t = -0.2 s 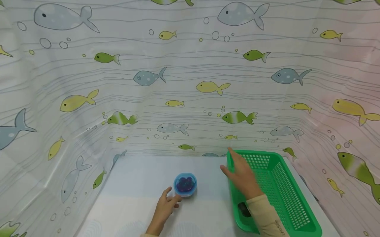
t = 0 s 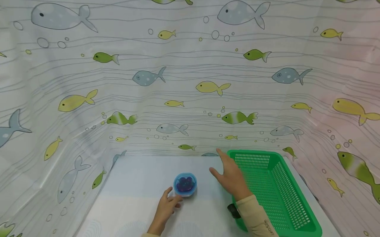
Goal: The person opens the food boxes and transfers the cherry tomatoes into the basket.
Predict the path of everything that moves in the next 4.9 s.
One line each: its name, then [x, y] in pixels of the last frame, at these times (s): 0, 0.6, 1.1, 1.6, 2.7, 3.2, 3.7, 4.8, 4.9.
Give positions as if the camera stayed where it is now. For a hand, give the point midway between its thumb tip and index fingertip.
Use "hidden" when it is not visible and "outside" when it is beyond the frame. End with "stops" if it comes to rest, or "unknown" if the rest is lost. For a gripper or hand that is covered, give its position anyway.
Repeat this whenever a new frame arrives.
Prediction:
blue plastic lid: [185, 184] [185, 184] [185, 184] [185, 184] [185, 172] [183, 163] [192, 151] [193, 170] [193, 171]
right hand: [210, 160] [184, 183] [184, 195] [185, 195] [189, 173] [191, 165] [197, 160] [197, 176] [197, 177]

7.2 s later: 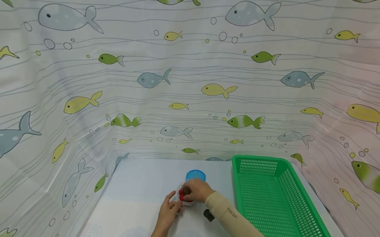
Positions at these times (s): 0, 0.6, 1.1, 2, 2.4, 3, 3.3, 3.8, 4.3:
red cherry tomato: hidden hidden hidden hidden [184, 194] [184, 188] [190, 180] [205, 162] [219, 155]
right hand: [179, 197] [179, 199] [179, 200] [179, 200] [179, 200] [179, 191] [185, 183] [200, 165] [215, 157]

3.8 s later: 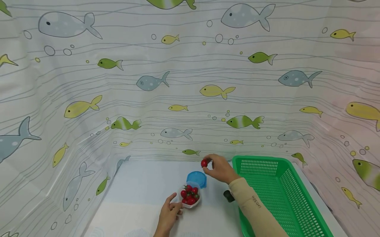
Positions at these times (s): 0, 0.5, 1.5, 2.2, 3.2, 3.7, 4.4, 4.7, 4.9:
red cherry tomato: [204, 163] [219, 156] [243, 166] [243, 180] stops
right hand: [200, 166] [215, 158] [239, 167] [239, 182] [229, 163] [206, 171] [188, 189] [186, 198] [185, 202]

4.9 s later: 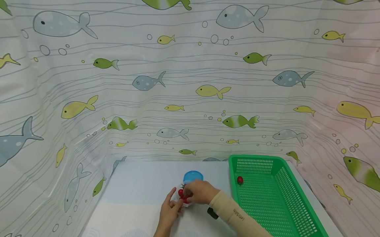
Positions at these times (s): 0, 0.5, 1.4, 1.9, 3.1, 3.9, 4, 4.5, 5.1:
red cherry tomato: hidden hidden [185, 200] [185, 200] [187, 195] [187, 185] [188, 183] [196, 172] [209, 164]
right hand: [182, 201] [182, 205] [181, 205] [182, 205] [182, 204] [182, 188] [183, 186] [192, 175] [204, 166]

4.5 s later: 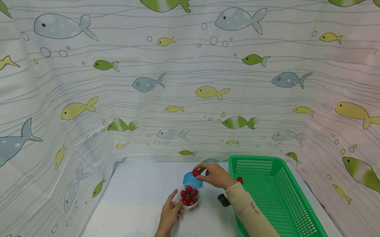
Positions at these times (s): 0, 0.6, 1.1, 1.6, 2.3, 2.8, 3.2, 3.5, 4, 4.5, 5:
red cherry tomato: [195, 173] [208, 164] [221, 158] [233, 159] [244, 165] [248, 172] [247, 181] stops
right hand: [191, 176] [204, 167] [217, 160] [230, 161] [241, 167] [244, 176] [244, 183] [244, 184] [243, 181] [239, 167] [222, 160]

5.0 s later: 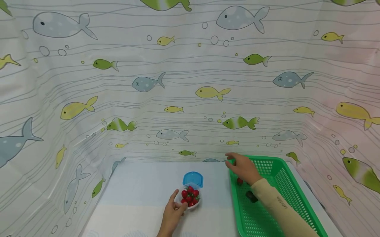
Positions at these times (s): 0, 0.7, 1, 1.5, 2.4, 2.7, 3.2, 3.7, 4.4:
right hand: [222, 160] [201, 164] [194, 172] [187, 186] [185, 191] stops

